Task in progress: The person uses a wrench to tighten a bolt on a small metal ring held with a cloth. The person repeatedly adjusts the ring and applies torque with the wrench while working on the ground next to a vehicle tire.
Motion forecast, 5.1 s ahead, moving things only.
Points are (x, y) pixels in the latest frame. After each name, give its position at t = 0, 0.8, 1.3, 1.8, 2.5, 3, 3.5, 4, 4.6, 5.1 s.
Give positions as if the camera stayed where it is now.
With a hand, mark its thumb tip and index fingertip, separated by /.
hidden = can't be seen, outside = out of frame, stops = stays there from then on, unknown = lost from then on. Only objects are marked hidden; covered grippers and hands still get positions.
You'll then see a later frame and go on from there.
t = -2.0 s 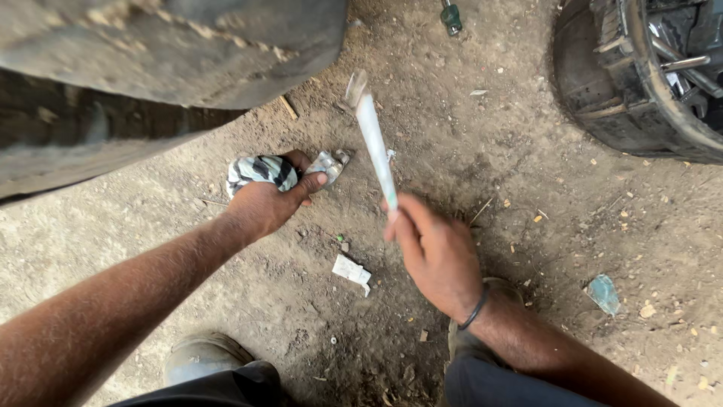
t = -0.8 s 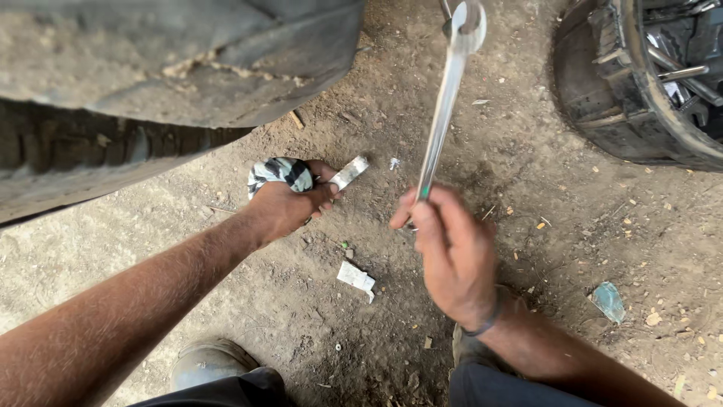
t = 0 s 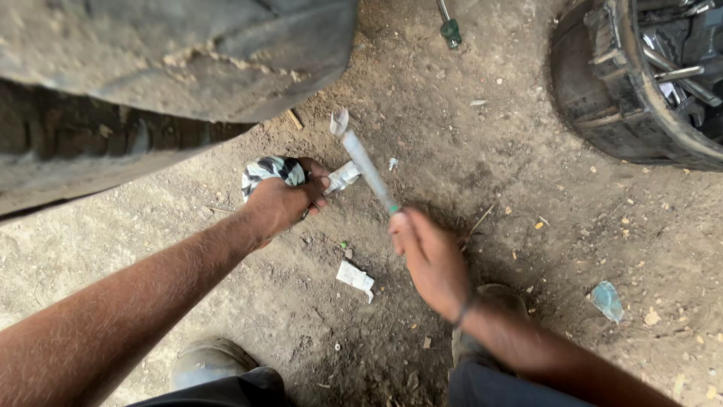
silver ring wrench: (371, 176) (390, 178) (392, 181) (388, 194) (375, 176) (347, 206) (362, 188) (371, 176) (396, 166) (415, 138)
black and white striped cloth: (271, 174) (268, 182) (271, 181) (281, 177) (275, 186) (275, 183) (275, 185) (273, 184) (273, 188) (270, 189)
left hand: (325, 188)/(332, 189) (322, 189)/(326, 193) (325, 188)/(326, 188) (338, 188)/(345, 182) (332, 193)/(328, 194) (334, 190)/(330, 191) stops
right hand: (398, 222)/(390, 235) (403, 223)/(391, 242) (400, 227)/(392, 243) (414, 217)/(402, 242) (392, 238)/(377, 250) (376, 247)/(370, 263) (377, 237)/(369, 248) (385, 231)/(373, 245) (402, 214)/(392, 227) (419, 205)/(403, 219)

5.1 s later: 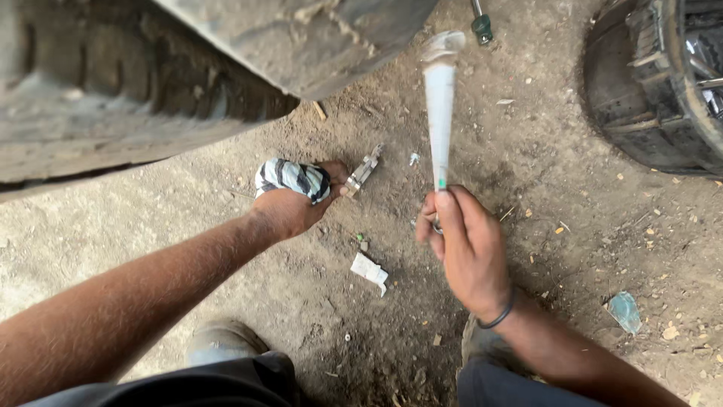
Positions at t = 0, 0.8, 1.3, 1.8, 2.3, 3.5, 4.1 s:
silver ring wrench: (441, 136) (400, 183) (452, 201) (484, 213) (564, 255) hidden (721, 326)
metal ring clamp with bolt: (359, 176) (361, 179) (291, 242) (318, 282) (417, 300) (471, 309) (562, 264)
black and white striped cloth: (291, 180) (292, 178) (209, 216) (228, 202) (310, 266) (373, 279) (433, 267)
left hand: (346, 192)/(344, 183) (345, 191)/(343, 184) (282, 247)/(276, 247) (322, 270)/(295, 273) (430, 272)/(405, 285) (481, 286)/(459, 285) (566, 254)/(537, 237)
right hand: (441, 203)/(423, 217) (425, 213)/(413, 235) (463, 228)/(447, 228) (495, 258)/(476, 243) (551, 313)/(541, 294) unknown

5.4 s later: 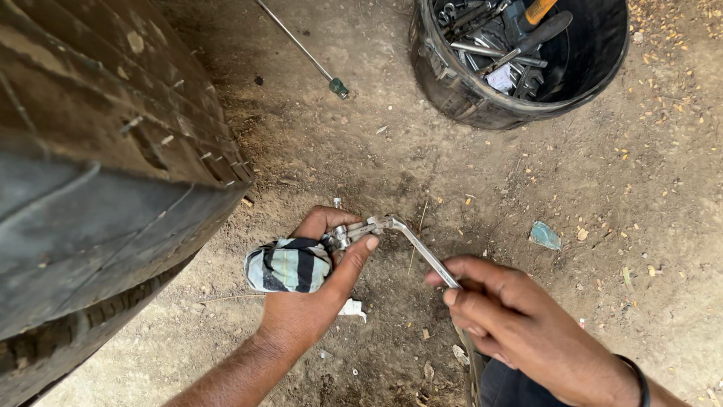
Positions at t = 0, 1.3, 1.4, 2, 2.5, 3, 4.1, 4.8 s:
silver ring wrench: (445, 276) (486, 289) (477, 294) (459, 309) (444, 305) (439, 306) (482, 281) (452, 283)
metal ring clamp with bolt: (352, 235) (374, 276) (372, 288) (365, 295) (355, 292) (355, 289) (393, 237) (378, 250)
black and white striped cloth: (289, 266) (304, 247) (330, 256) (321, 259) (307, 257) (300, 262) (293, 253) (307, 258)
left hand: (368, 242)/(353, 228) (339, 197)/(383, 222) (360, 207)/(401, 234) (370, 224)/(388, 259) (349, 219)/(389, 247) (332, 219)/(381, 240) (328, 198)/(359, 225) (366, 228)/(366, 238)
right hand: (451, 300)/(432, 288) (489, 301)/(475, 307) (486, 313)/(475, 319) (461, 323)/(462, 336) (453, 335)/(446, 328) (444, 330)/(431, 309) (477, 283)/(458, 283) (455, 293)/(440, 292)

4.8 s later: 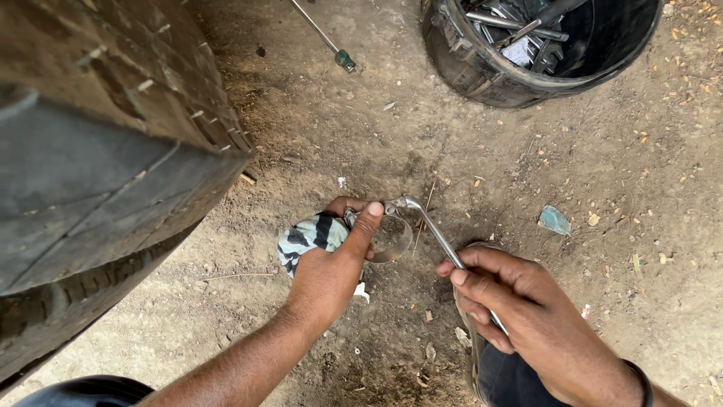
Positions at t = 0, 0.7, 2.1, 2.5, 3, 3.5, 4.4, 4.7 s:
silver ring wrench: (461, 267) (476, 234) (470, 253) (435, 267) (438, 267) (440, 277) (468, 215) (471, 208)
metal ring clamp with bolt: (384, 232) (384, 231) (382, 288) (369, 275) (382, 236) (381, 232) (385, 204) (399, 196)
black and white striped cloth: (311, 239) (320, 241) (327, 250) (308, 245) (309, 244) (313, 242) (319, 231) (326, 228)
left hand: (372, 208)/(372, 219) (362, 198)/(381, 216) (388, 222)/(378, 278) (361, 215)/(366, 259) (361, 195)/(365, 221) (385, 197)/(363, 201) (386, 213)/(383, 219) (398, 212)/(398, 226)
right hand: (464, 277)/(448, 276) (473, 249)/(454, 238) (453, 265)/(479, 255) (433, 273)/(455, 301) (448, 246)/(444, 295) (450, 255)/(446, 309) (477, 230)/(455, 248) (495, 229)/(480, 234)

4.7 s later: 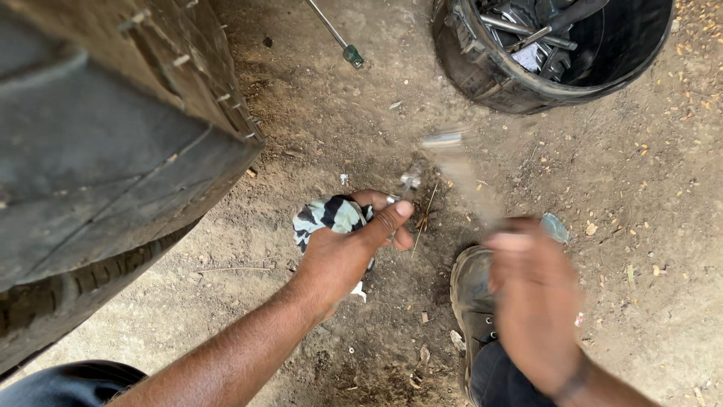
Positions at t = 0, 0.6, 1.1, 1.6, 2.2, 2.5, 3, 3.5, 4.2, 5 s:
silver ring wrench: (480, 209) (564, 222) (521, 170) (457, 219) (456, 224) (448, 225) (532, 204) (554, 193) (438, 236) (534, 229)
metal ring clamp with bolt: (406, 193) (403, 192) (419, 196) (419, 203) (415, 199) (407, 198) (394, 175) (394, 173) (399, 184) (407, 189)
black and white striped cloth: (330, 223) (329, 223) (336, 227) (335, 233) (335, 230) (331, 230) (328, 237) (329, 237) (330, 244) (327, 237)
left hand: (405, 210)/(403, 224) (405, 208)/(405, 230) (412, 222)/(410, 234) (409, 223)/(408, 223) (408, 215)/(407, 229) (404, 217)/(404, 223) (405, 218)/(399, 216) (404, 219)/(400, 216) (403, 225)/(397, 215) (404, 225)/(403, 220)
right hand: (504, 232)/(487, 237) (509, 233)/(494, 225) (522, 230)/(498, 222) (484, 236)/(469, 240) (500, 251)/(487, 257) (496, 255)/(476, 267) (507, 268)/(486, 267) (495, 267)/(474, 264) (453, 263)/(452, 278) (514, 247)/(494, 240)

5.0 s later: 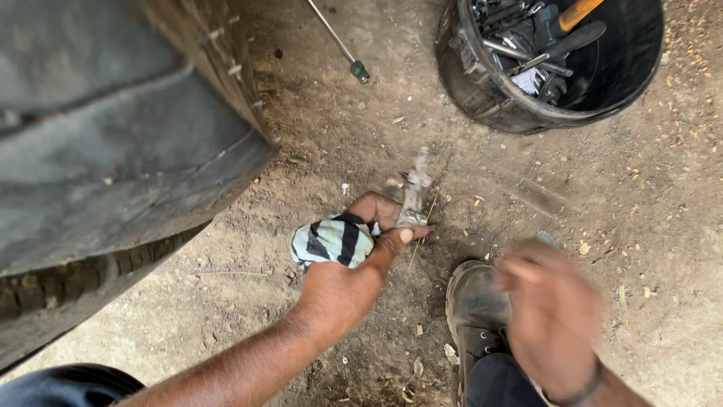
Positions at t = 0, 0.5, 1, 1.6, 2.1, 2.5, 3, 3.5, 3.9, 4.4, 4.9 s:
silver ring wrench: (531, 243) (527, 224) (523, 205) (588, 214) (517, 192) (528, 220) (516, 234) (504, 245) (497, 235) (481, 243) (481, 236)
metal ring clamp with bolt: (411, 199) (414, 199) (403, 196) (398, 202) (413, 220) (429, 247) (421, 253) (428, 256) (415, 252) (408, 269) (424, 278)
black and white striped cloth: (332, 242) (330, 229) (329, 224) (325, 228) (348, 238) (361, 253) (357, 255) (354, 243) (348, 244) (337, 243) (365, 267)
left hand: (406, 234)/(406, 228) (404, 225)/(406, 225) (385, 206)/(399, 211) (377, 200)/(387, 209) (380, 208)/(397, 212) (399, 219)/(402, 230) (393, 223)/(404, 241) (404, 228)/(411, 240) (392, 219)/(404, 233) (396, 233)/(399, 248) (441, 272)/(424, 280)
right hand: (512, 259)/(492, 252) (519, 248)/(504, 248) (515, 254)/(496, 248) (526, 261)/(508, 252) (525, 235)/(503, 226) (504, 250)/(496, 239) (495, 258)/(492, 248) (498, 262)/(490, 262) (486, 262)/(479, 260) (467, 267)/(464, 268) (481, 261)/(468, 255)

